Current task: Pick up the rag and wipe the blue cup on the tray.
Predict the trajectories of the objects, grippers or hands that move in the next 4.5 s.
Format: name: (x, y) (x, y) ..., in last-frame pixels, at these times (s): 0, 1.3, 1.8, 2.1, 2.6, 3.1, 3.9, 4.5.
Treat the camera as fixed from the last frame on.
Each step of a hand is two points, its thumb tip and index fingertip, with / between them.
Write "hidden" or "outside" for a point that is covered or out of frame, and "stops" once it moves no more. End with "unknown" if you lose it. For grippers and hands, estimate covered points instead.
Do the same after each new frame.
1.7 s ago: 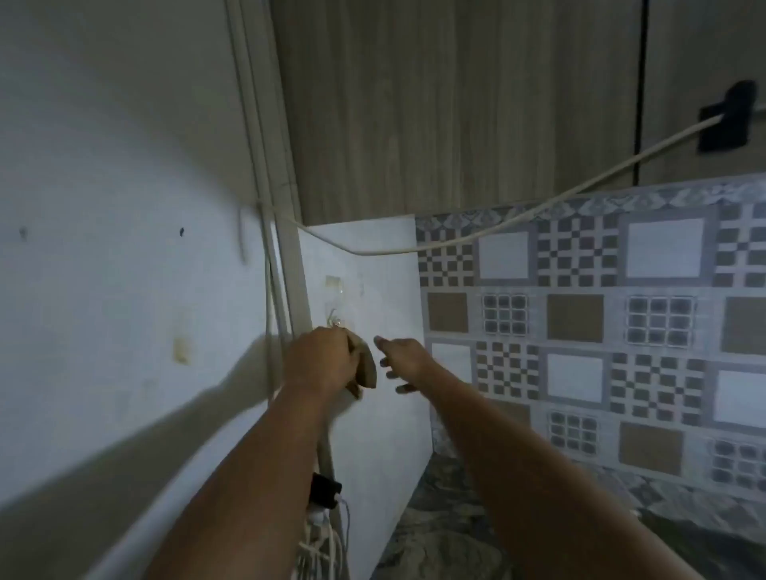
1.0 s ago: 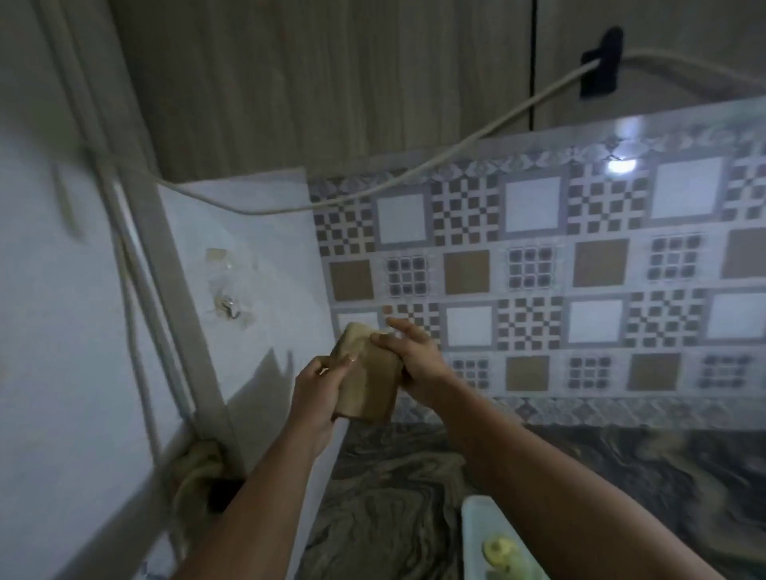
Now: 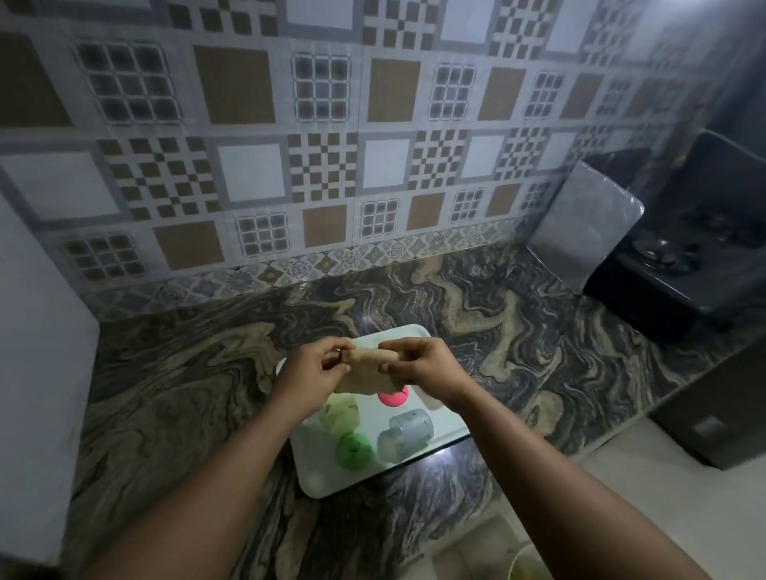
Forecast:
folded brown rag: (369, 371) (430, 361) (436, 357) (392, 363) (338, 358) (306, 371) (335, 376) (312, 335)
translucent blue cup: (406, 435) (406, 435) (388, 421) (360, 397) (335, 389) (290, 397) (294, 376) (301, 365)
left hand: (347, 368)/(358, 349) (408, 424)/(402, 434) (389, 420)/(392, 420) (360, 398)/(362, 391) (336, 383)/(342, 372) (270, 396)/(276, 387) (266, 376)/(276, 362) (284, 358)/(294, 348)
right hand: (384, 372)/(380, 351) (439, 342)/(430, 354) (441, 344)/(435, 351) (394, 371)/(371, 355) (350, 354)/(345, 363) (308, 371)/(298, 361) (355, 331)/(320, 361) (307, 335)/(286, 337)

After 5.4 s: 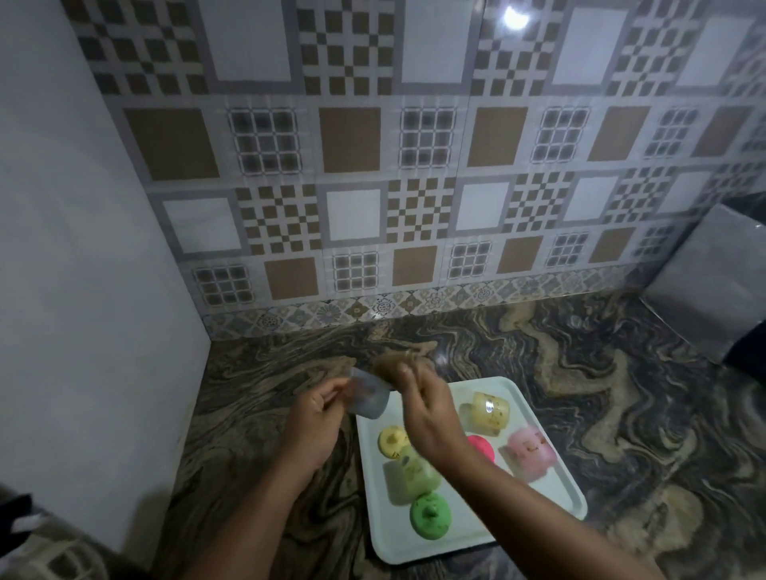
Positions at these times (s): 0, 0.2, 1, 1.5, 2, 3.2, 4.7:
folded brown rag: (394, 365) (397, 372) (397, 349) (396, 338) (398, 355) (376, 354) (415, 385)
translucent blue cup: (366, 393) (383, 407) (381, 381) (380, 371) (377, 358) hidden (376, 433)
left hand: (352, 388)/(366, 379) (368, 397)/(379, 388) (359, 379)/(370, 367) (366, 375)/(377, 363) (378, 368)/(388, 355) (361, 368)/(373, 354) (352, 431)/(359, 417)
right hand: (402, 366)/(381, 365) (393, 357)/(379, 391) (406, 334)/(384, 355) (396, 344)/(382, 341) (394, 365)/(380, 334) (379, 364)/(365, 348) (425, 386)/(406, 386)

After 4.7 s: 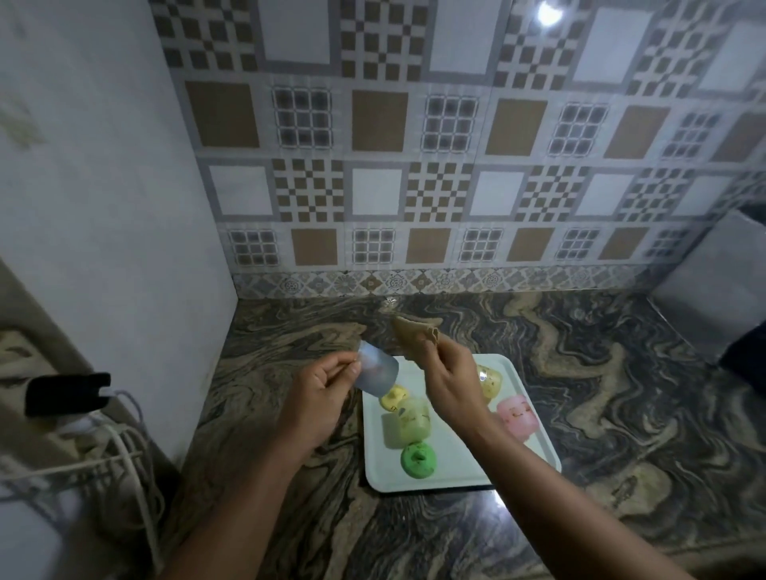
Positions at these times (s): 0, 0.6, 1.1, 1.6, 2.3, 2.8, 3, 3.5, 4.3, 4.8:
folded brown rag: (413, 335) (414, 353) (408, 381) (395, 334) (417, 327) (412, 323) (426, 343) (415, 311) (409, 344) (441, 339)
translucent blue cup: (376, 370) (396, 364) (386, 361) (377, 349) (387, 339) (390, 338) (377, 309) (378, 333) (377, 356) (343, 378)
left hand: (356, 366)/(363, 354) (377, 356)/(387, 347) (366, 355)/(377, 347) (366, 344)/(379, 339) (372, 341)/(382, 333) (379, 346)/(389, 343) (353, 319)/(367, 317) (363, 335)/(372, 331) (362, 349)/(368, 353) (350, 388)/(343, 370)
right hand: (421, 335)/(406, 335) (409, 315)/(389, 348) (391, 323)/(378, 348) (391, 332)/(386, 318) (407, 312)/(397, 316) (413, 311)/(398, 308) (440, 310)/(406, 327) (409, 305)/(388, 308) (408, 342)/(387, 341) (461, 320)/(441, 325)

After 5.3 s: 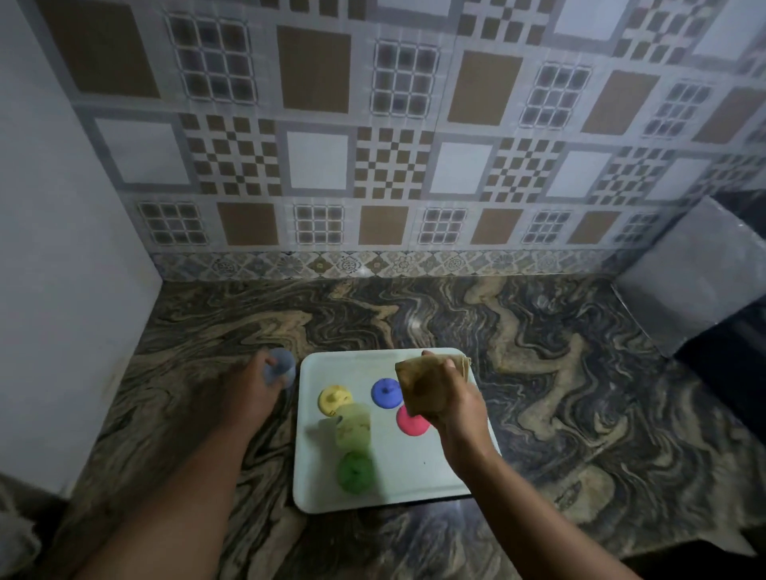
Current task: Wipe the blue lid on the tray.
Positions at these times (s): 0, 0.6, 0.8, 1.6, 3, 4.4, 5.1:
folded brown rag: (424, 383) (489, 387) (500, 389) (475, 365) (450, 362) (375, 386) (373, 404)
blue lid with spout: (387, 392) (387, 392) (394, 390) (417, 372) (383, 366) (352, 370) (356, 385)
left hand: (289, 373)/(274, 358) (398, 413)/(381, 381) (399, 404)/(382, 382) (416, 387)/(408, 363) (375, 374)/(377, 358) (339, 387)/(352, 373) (339, 401)/(349, 383)
right hand: (444, 358)/(423, 359) (510, 373)/(485, 368) (520, 376)/(497, 369) (475, 363)/(455, 363) (456, 357)/(437, 354) (378, 377)/(357, 390) (374, 390)/(367, 420)

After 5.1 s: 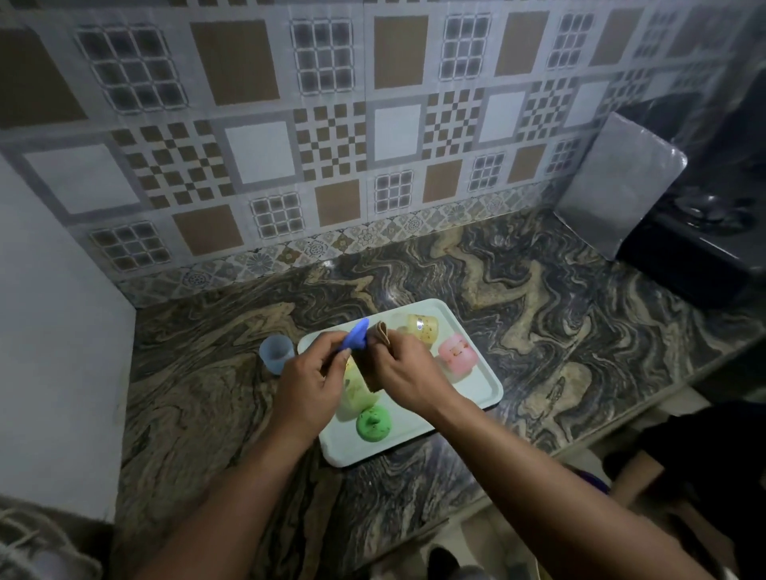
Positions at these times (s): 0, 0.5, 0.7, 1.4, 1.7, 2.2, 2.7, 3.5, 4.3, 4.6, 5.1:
folded brown rag: (375, 347) (411, 337) (418, 323) (446, 308) (433, 320) (429, 287) (413, 297) (427, 301) (431, 298) (463, 281) (444, 290)
blue lid with spout: (356, 336) (392, 320) (401, 314) (423, 300) (414, 292) (399, 285) (405, 295) (411, 307) (409, 280) (416, 293) (421, 283)
left hand: (344, 353)/(349, 335) (379, 334)/(388, 323) (392, 328)/(401, 311) (415, 316)/(426, 297) (407, 305)/(415, 289) (402, 299)/(410, 288) (405, 301)/(421, 296) (406, 310)/(421, 302) (404, 294)/(406, 289) (409, 299)/(409, 295) (421, 298)/(426, 288)
right hand: (373, 333)/(373, 362) (412, 328)/(406, 343) (418, 324)/(408, 330) (441, 311)/(433, 307) (438, 328)/(426, 325) (446, 318)/(419, 294) (433, 321)/(408, 296) (441, 322)/(417, 294) (430, 299)/(412, 295) (464, 289)/(447, 275) (454, 318)/(440, 289)

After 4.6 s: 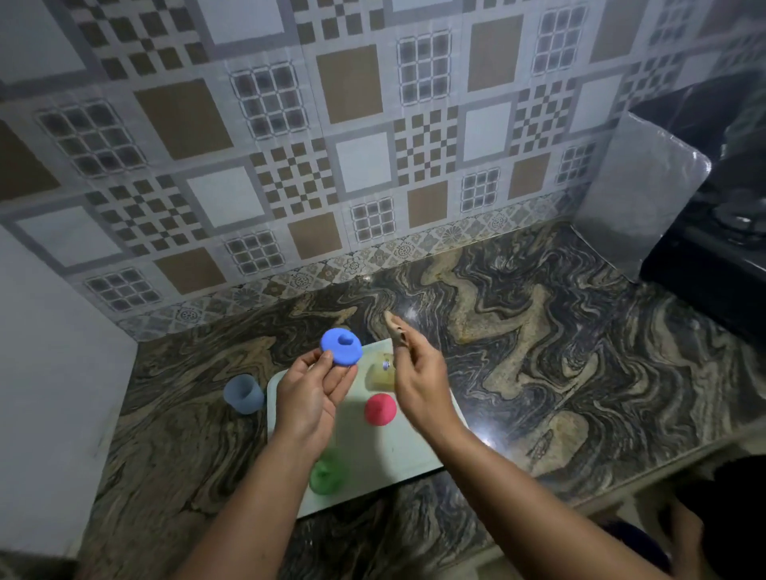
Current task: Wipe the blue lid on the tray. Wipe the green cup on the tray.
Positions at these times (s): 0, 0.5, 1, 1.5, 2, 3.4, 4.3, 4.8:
folded brown rag: (396, 331) (360, 348) (348, 346) (329, 399) (303, 391) (274, 397) (322, 375) (366, 382)
blue lid with spout: (341, 347) (343, 337) (327, 383) (284, 393) (253, 401) (189, 394) (241, 386) (236, 385)
left hand: (333, 354)/(333, 349) (343, 353)/(348, 342) (309, 384)/(315, 373) (272, 388)/(275, 377) (280, 416)/(262, 369) (218, 396)/(192, 355) (248, 396)/(248, 380) (269, 380)/(262, 361)
right hand: (394, 341)/(381, 324) (371, 378)/(355, 346) (349, 348)/(341, 362) (330, 371)/(315, 385) (284, 395)/(280, 393) (286, 396)/(281, 388) (331, 376)/(325, 374) (371, 371)/(368, 373)

